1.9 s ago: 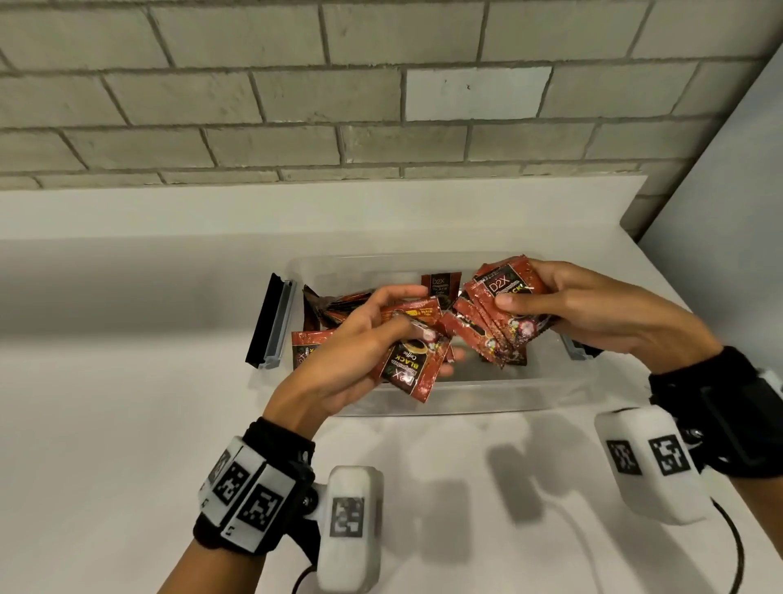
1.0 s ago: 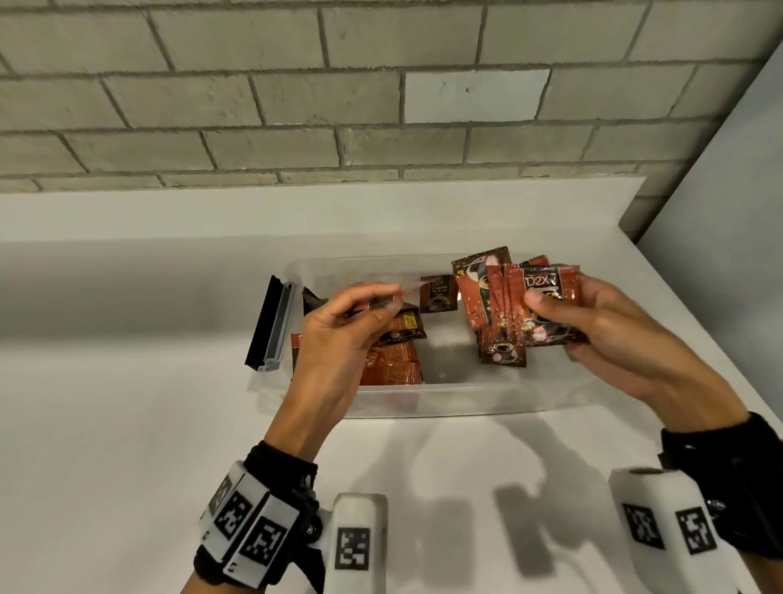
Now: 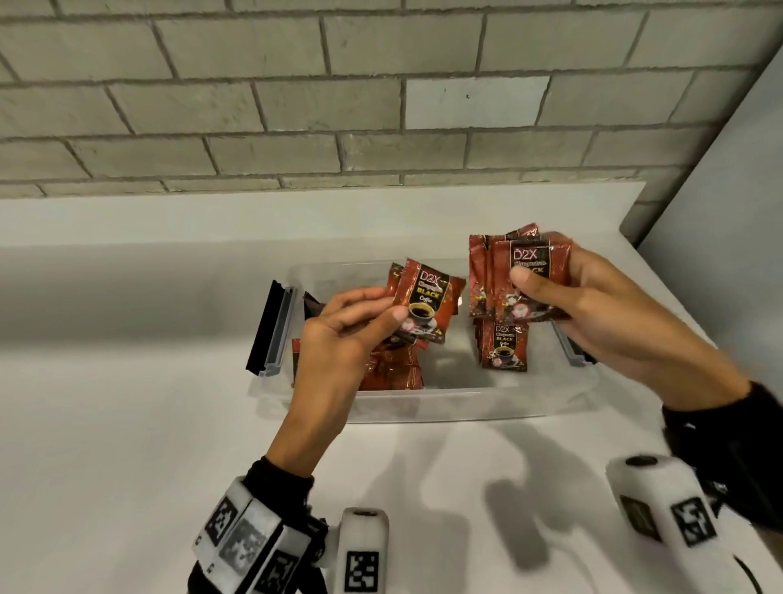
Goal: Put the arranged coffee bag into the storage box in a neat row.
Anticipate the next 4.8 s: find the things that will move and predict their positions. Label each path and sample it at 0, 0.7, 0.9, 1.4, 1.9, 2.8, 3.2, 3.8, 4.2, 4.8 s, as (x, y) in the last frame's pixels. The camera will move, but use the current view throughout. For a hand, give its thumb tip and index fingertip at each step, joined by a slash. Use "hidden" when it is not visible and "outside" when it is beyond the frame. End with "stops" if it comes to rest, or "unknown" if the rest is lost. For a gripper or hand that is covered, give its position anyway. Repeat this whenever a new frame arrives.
stack of red coffee sachets: (520, 278) (525, 290) (509, 303) (491, 301) (463, 311) (516, 277) (523, 336) (517, 332) (523, 336) (517, 339)
left hand: (403, 315)/(401, 300) (405, 319)/(382, 231) (431, 334)/(420, 208) (453, 269)/(433, 233) (474, 337)/(482, 303) (498, 301)/(483, 265) (511, 370)/(520, 367) (475, 373)/(500, 368) (485, 377)/(507, 370) (482, 381)/(508, 376)
right hand: (513, 270)/(497, 251) (514, 282)/(489, 271) (485, 298)/(462, 286) (474, 296)/(449, 280) (462, 293)/(437, 296) (475, 333)/(455, 220) (510, 370)/(500, 341) (508, 365)/(499, 316) (516, 355)/(515, 319) (520, 353)/(524, 337)

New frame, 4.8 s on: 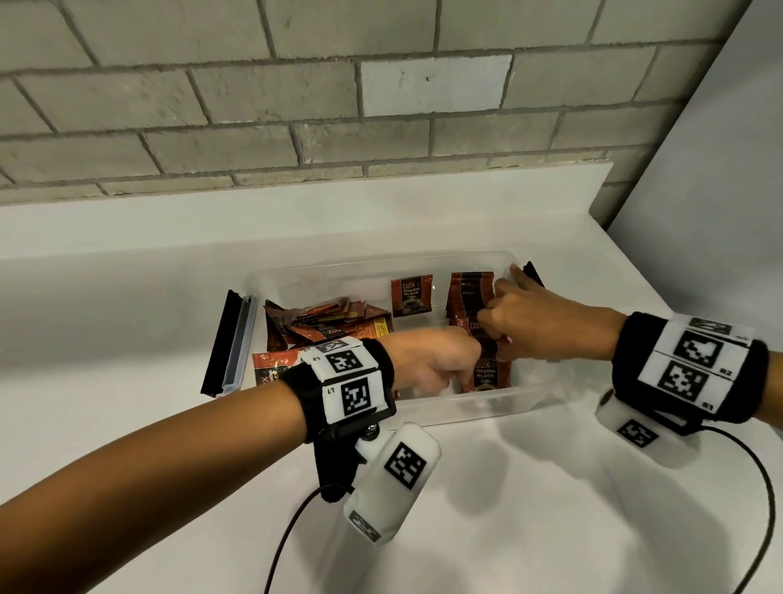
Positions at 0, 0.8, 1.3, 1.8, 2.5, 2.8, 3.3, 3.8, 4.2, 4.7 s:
stack of red coffee sachets: (483, 355) (468, 382) stops
bunch of red coffee sachets: (330, 321) (323, 312) (266, 271) (237, 264) (363, 302) (369, 316) (368, 331) (358, 344) (364, 334) (373, 337)
left hand: (456, 383)/(482, 375) (309, 301)/(329, 290) (250, 266)/(268, 235) (211, 280)/(201, 232) (373, 298)/(313, 240) (370, 299)/(389, 281) (377, 307)/(382, 280) (365, 326)/(356, 298) (378, 321)/(359, 294) (381, 340)/(359, 300)
right hand: (494, 350)/(497, 333) (355, 356)/(372, 369) (346, 314)/(345, 322) (348, 264)/(332, 260) (385, 275)/(364, 259) (400, 279)/(372, 272) (388, 318)/(391, 248) (456, 306)/(453, 247) (442, 310)/(437, 276) (430, 330)/(431, 278)

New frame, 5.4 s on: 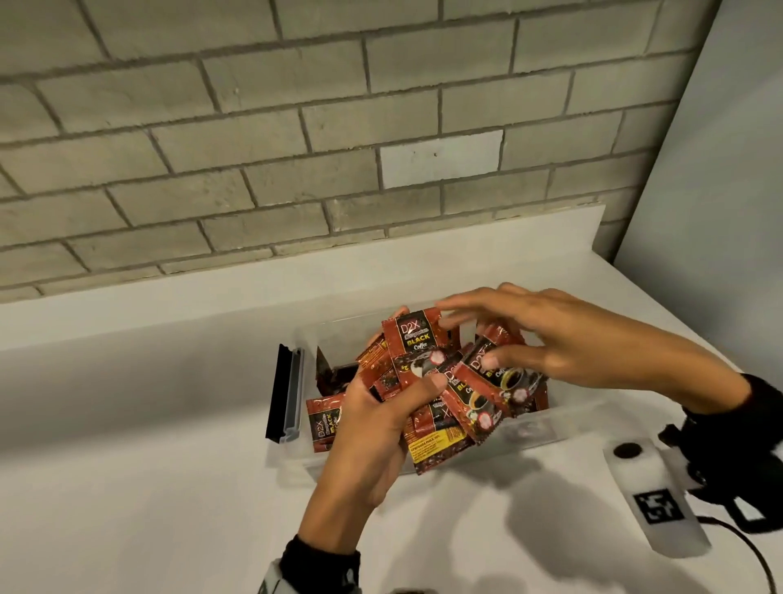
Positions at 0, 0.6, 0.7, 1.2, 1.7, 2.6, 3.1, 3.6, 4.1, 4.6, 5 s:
bunch of red coffee sachets: (440, 382) (416, 366) (411, 363) (400, 364) (414, 366) (421, 377) (415, 383) (412, 380) (432, 380) (434, 388) (418, 372)
left hand: (447, 383)/(426, 338) (416, 364)/(387, 336) (415, 360)/(380, 332) (385, 345)/(377, 322) (396, 353)/(377, 345) (426, 380)/(404, 353) (394, 355)/(374, 338) (408, 376)/(409, 356) (429, 386)/(412, 352) (411, 365)/(411, 357) (413, 356)/(406, 334)
right hand: (475, 356)/(429, 301) (497, 353)/(481, 339) (483, 367)/(465, 353) (451, 369)/(433, 358) (479, 337)/(462, 319) (492, 313)/(476, 313) (462, 379)/(448, 369) (493, 400)/(472, 393) (490, 373)/(463, 372) (468, 372)/(451, 360) (456, 369)/(432, 359)

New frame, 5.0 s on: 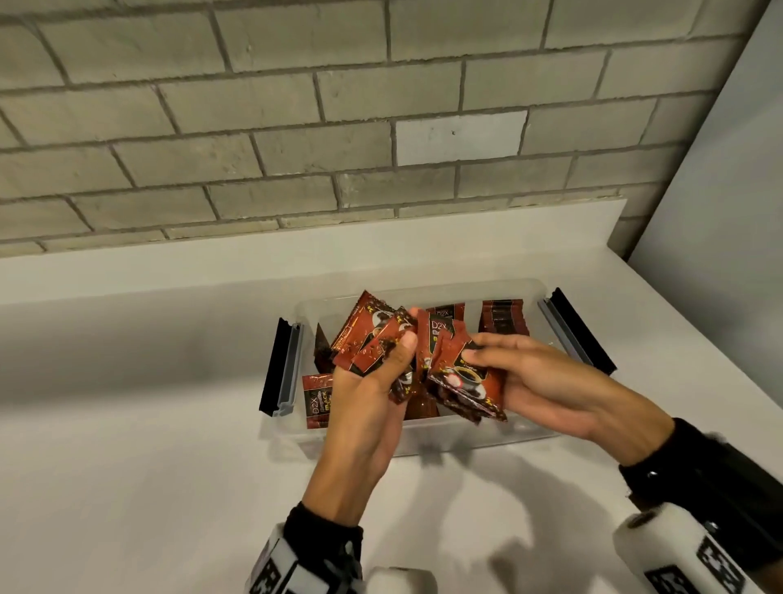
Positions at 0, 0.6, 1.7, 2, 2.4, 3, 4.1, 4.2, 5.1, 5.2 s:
bunch of red coffee sachets: (418, 356) (425, 346) (452, 353) (454, 348) (454, 354) (465, 339) (461, 333) (457, 342) (443, 379) (441, 375)
left hand: (415, 339)/(409, 316) (381, 337)/(383, 315) (422, 363)/(418, 334) (423, 357)/(420, 344) (420, 354)/(426, 345) (389, 354)/(410, 351) (405, 320)/(408, 362) (417, 312)/(434, 362) (473, 414)/(500, 385) (461, 417)/(490, 396)
right hand: (458, 356)/(433, 345) (467, 339)/(458, 320) (472, 338)/(455, 319) (478, 321)/(460, 296) (473, 336)/(452, 311) (490, 321)/(472, 295) (480, 315)/(463, 289) (467, 324)/(450, 298) (441, 350)/(426, 325) (460, 340)/(428, 309)

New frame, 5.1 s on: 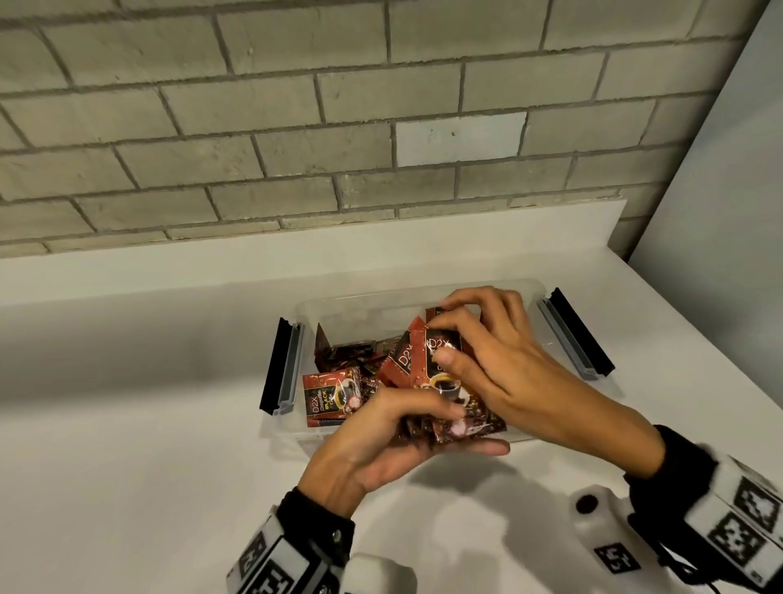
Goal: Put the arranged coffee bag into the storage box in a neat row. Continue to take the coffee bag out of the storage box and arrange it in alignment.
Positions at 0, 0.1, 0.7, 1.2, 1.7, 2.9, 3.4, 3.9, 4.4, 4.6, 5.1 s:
bunch of red coffee sachets: (440, 377) (439, 374) (443, 377) (440, 390) (451, 399) (429, 441) (465, 286) (508, 346) (516, 378) (516, 377) (528, 383)
left hand: (471, 412)/(497, 384) (458, 415)/(487, 395) (481, 416)/(481, 409) (479, 391)/(491, 373) (468, 438)/(491, 391) (444, 487)/(471, 466) (465, 341)/(500, 311) (475, 357)/(480, 357) (477, 403)/(501, 386) (482, 410)/(507, 401) (493, 418)/(519, 405)
right hand: (439, 349)/(424, 324) (457, 339)/(426, 309) (424, 439)/(386, 339) (424, 466)/(425, 289) (443, 464)/(415, 346) (417, 533)/(374, 375) (462, 332)/(450, 277) (513, 374)/(484, 319) (527, 396)/(503, 368) (521, 402)/(503, 360) (529, 388)/(523, 371)

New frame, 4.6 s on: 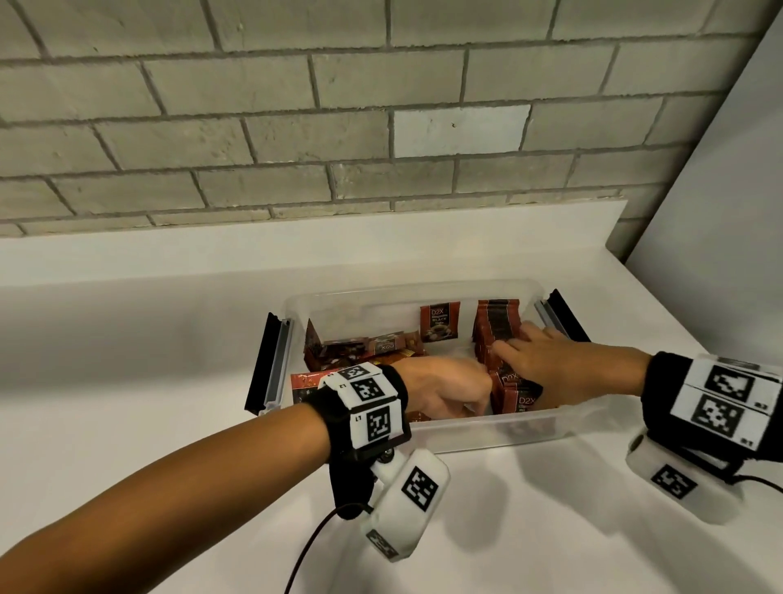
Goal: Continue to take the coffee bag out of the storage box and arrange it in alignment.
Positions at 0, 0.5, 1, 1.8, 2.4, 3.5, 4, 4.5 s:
bunch of red coffee sachets: (509, 381) (521, 388) (525, 388) (525, 385) (527, 385) (529, 385) (525, 381) (531, 385)
left hand: (473, 414)/(499, 405) (484, 423)/(511, 410) (509, 417)/(510, 422) (487, 407)/(512, 399) (500, 408)/(504, 402) (491, 410)/(517, 382) (484, 384)/(511, 367) (495, 403)/(511, 381)
right hand: (513, 407)/(496, 363) (523, 394)/(517, 375) (576, 385)/(537, 370) (540, 352)/(515, 348) (522, 353)/(518, 361) (517, 357)/(522, 363) (520, 344)/(527, 352) (526, 347)/(510, 359)

